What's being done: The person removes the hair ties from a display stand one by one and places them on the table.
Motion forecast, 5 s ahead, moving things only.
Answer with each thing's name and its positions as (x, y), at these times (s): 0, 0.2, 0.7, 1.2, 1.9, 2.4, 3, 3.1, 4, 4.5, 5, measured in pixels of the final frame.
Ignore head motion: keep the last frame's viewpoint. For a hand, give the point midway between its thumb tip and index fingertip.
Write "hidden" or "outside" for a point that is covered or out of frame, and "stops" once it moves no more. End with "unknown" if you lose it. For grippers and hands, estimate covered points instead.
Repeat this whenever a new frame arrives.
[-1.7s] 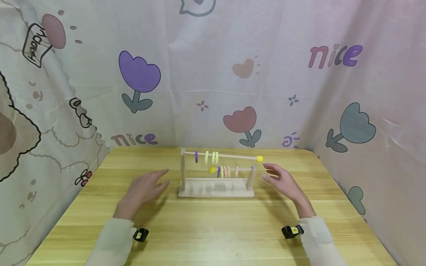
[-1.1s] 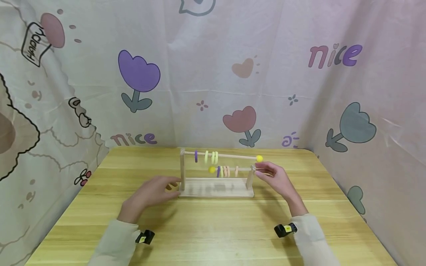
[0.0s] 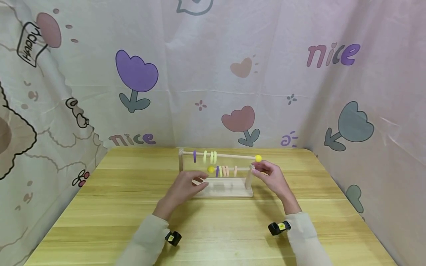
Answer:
purple hair tie: (217, 171) (217, 171) (217, 171) (218, 170) (217, 169) (215, 169) (214, 169) (214, 169) (208, 168) (206, 170) (205, 173)
left hand: (204, 183) (208, 181) (214, 179) (216, 175) (214, 175) (213, 175) (210, 175) (210, 175) (205, 175) (202, 177) (200, 180)

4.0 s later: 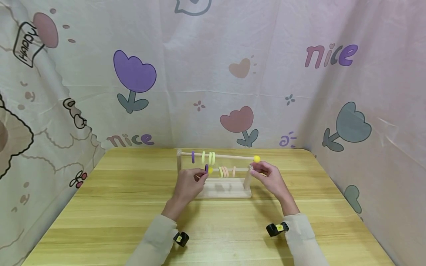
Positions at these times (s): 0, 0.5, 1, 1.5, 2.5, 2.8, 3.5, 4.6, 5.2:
purple hair tie: (206, 169) (204, 171) (203, 174) (203, 176) (194, 189) (188, 190) (178, 193) (162, 203) (159, 205)
left hand: (204, 176) (200, 178) (199, 181) (198, 184) (188, 197) (182, 198) (171, 203) (156, 213) (153, 215)

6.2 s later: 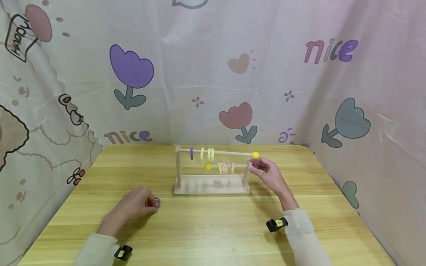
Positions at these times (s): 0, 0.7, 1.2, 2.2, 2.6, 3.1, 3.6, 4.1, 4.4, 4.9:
yellow hair tie: (220, 168) (220, 168) (220, 168) (220, 168) (220, 168) (215, 169) (212, 168) (208, 166) (206, 167) (202, 168)
left hand: (151, 213) (161, 203) (189, 191) (216, 179) (218, 175) (210, 176) (206, 175) (202, 173) (200, 173) (195, 173)

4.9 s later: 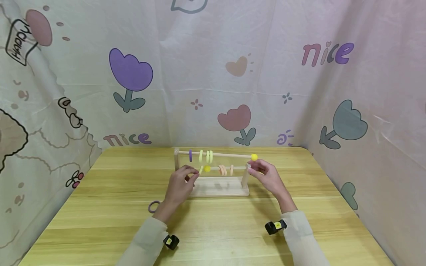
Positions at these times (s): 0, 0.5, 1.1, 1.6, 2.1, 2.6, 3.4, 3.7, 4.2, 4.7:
yellow hair tie: (201, 171) (198, 175) (193, 186) (188, 191) (178, 195) (171, 199) (171, 203) (171, 204) (171, 206) (170, 207)
left hand: (194, 176) (191, 182) (185, 193) (181, 198) (170, 202) (162, 206) (163, 210) (163, 211) (163, 211) (166, 208)

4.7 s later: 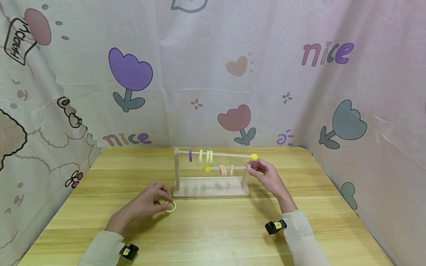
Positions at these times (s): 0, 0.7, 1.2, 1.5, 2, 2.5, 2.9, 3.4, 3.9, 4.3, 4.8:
left hand: (165, 208) (170, 207) (181, 204) (188, 199) (199, 193) (207, 185) (213, 180) (218, 178) stops

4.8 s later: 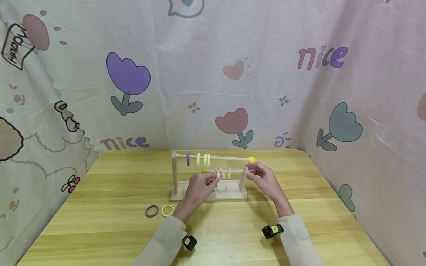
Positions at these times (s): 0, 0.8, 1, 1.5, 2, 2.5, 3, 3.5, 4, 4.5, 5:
peach pink hair tie: (218, 173) (212, 173) (211, 173) (209, 173) (207, 173) (206, 173) (204, 171) (202, 170) stops
left hand: (215, 180) (208, 179) (207, 179) (204, 180) (201, 180) (200, 179) (198, 176) (196, 176) (194, 176) stops

